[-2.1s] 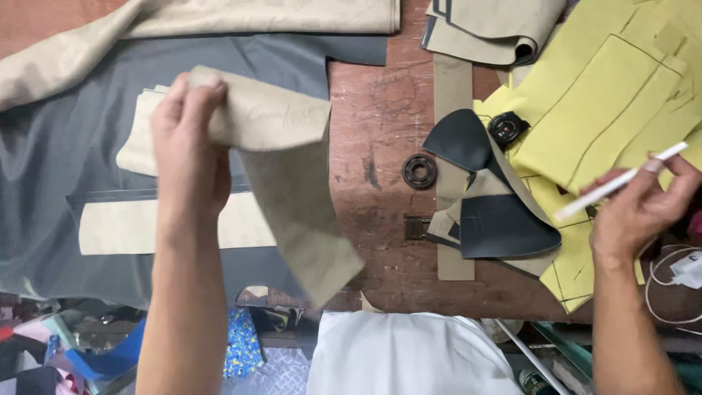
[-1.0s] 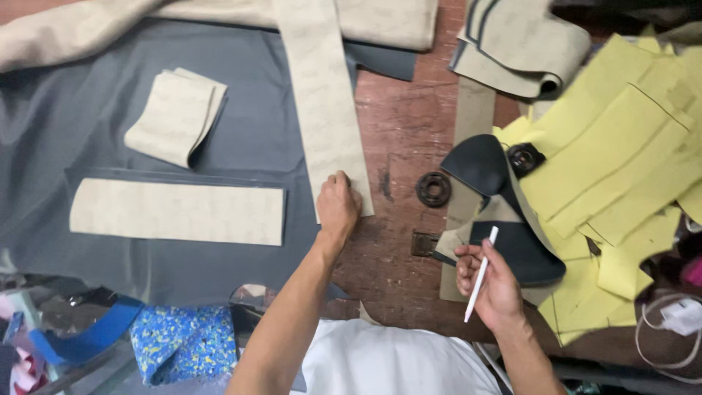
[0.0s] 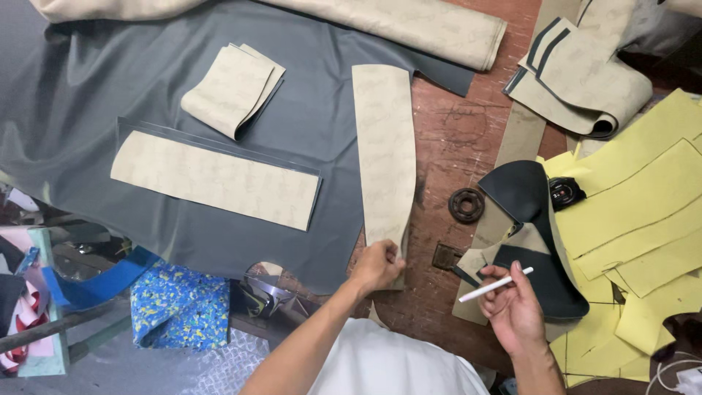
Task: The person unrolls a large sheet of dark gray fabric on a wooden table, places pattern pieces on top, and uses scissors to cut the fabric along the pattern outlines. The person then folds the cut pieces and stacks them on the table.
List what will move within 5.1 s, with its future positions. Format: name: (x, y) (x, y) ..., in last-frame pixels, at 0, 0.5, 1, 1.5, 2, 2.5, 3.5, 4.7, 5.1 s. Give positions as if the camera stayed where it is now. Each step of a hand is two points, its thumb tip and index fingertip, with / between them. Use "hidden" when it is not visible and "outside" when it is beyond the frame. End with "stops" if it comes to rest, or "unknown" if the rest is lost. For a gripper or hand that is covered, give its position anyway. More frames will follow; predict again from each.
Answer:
white marking pencil: (496, 285) (523, 282) (450, 286) (423, 290) (437, 282) (434, 290) (622, 256) (611, 261) (612, 260)
left hand: (402, 259)/(394, 252) (361, 236)/(359, 235) (352, 253)/(348, 229) (389, 292)/(392, 246) (387, 293)/(390, 245) (387, 294)/(391, 246) (346, 240)/(331, 213) (241, 218)/(244, 217) (247, 223)/(253, 218)
right hand: (517, 265)/(486, 273) (497, 268)/(505, 274) (425, 278)/(418, 272) (403, 280)/(400, 272) (414, 275)/(407, 264) (415, 281)/(410, 273) (611, 262)/(609, 279) (592, 270)/(595, 287) (594, 268)/(597, 287)

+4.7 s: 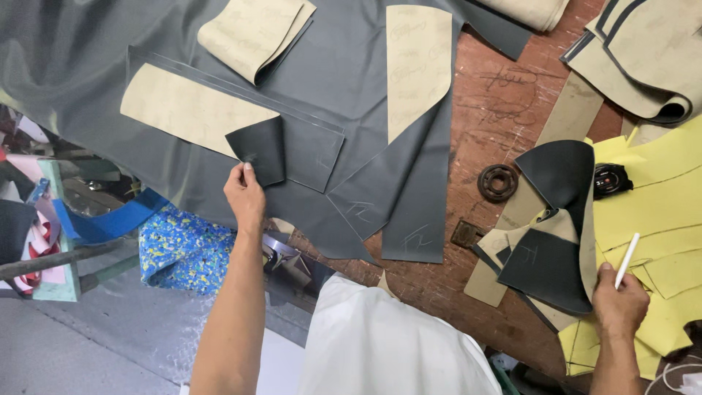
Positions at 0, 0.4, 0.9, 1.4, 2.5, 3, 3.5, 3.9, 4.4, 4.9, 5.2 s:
white marking pencil: (626, 261) (627, 260) (629, 261) (634, 262) (632, 259) (629, 259) (629, 260) (630, 262) (633, 261) (634, 259) (620, 248)
left hand: (247, 165)/(250, 164) (253, 171)/(259, 166) (255, 171)/(263, 167) (302, 166)/(296, 163) (245, 168)/(245, 145) (319, 167)/(311, 160) (281, 168)/(278, 171) (291, 168)/(289, 172) (289, 178)/(288, 168) (358, 184)/(340, 163) (362, 193)/(350, 182)

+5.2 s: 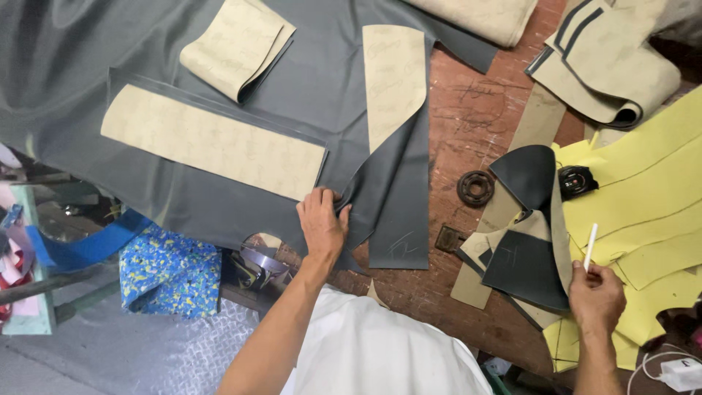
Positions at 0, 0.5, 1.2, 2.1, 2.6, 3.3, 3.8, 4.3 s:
white marking pencil: (590, 248) (597, 250) (614, 259) stops
beige-backed gray fabric strip pair: (395, 148) (400, 150) (403, 141) (407, 174) (52, 119) (189, 153) (243, 168) (244, 164)
left hand: (350, 207)/(338, 196) (379, 185)/(369, 181) (380, 170)/(360, 154) (400, 178)/(404, 170) (70, 141)/(71, 114) (134, 143)/(135, 112) (190, 167)/(174, 158) (188, 159)/(176, 150)
right hand: (577, 265)/(585, 275) (568, 277)/(571, 276) (478, 264)/(480, 258) (440, 180)/(455, 143) (338, 179)/(352, 157) (306, 240)/(305, 222) (364, 186)/(374, 177) (367, 192)/(386, 184)

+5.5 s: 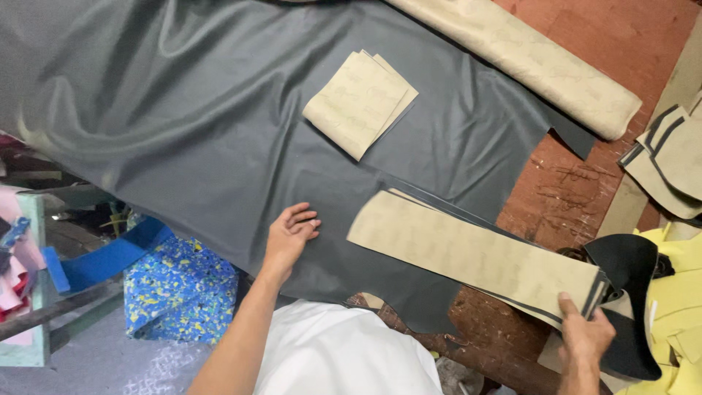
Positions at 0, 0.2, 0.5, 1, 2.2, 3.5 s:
beige-backed gray fabric strip pair: (474, 250) (477, 255) (415, 228) (411, 224) (657, 157) (662, 175)
stack of beige-backed gray fabric strips: (472, 237) (481, 243) (428, 222) (442, 219) (673, 170) (651, 181)
left hand: (312, 221)/(307, 203) (330, 217)/(327, 201) (347, 208)/(345, 196) (354, 202)/(353, 189) (313, 183)/(304, 176) (441, 272)/(444, 242)
right hand: (558, 295)/(569, 298) (549, 284)/(559, 281) (461, 251)/(460, 237) (452, 237)/(465, 232) (691, 195)/(692, 194) (618, 310)/(625, 303)

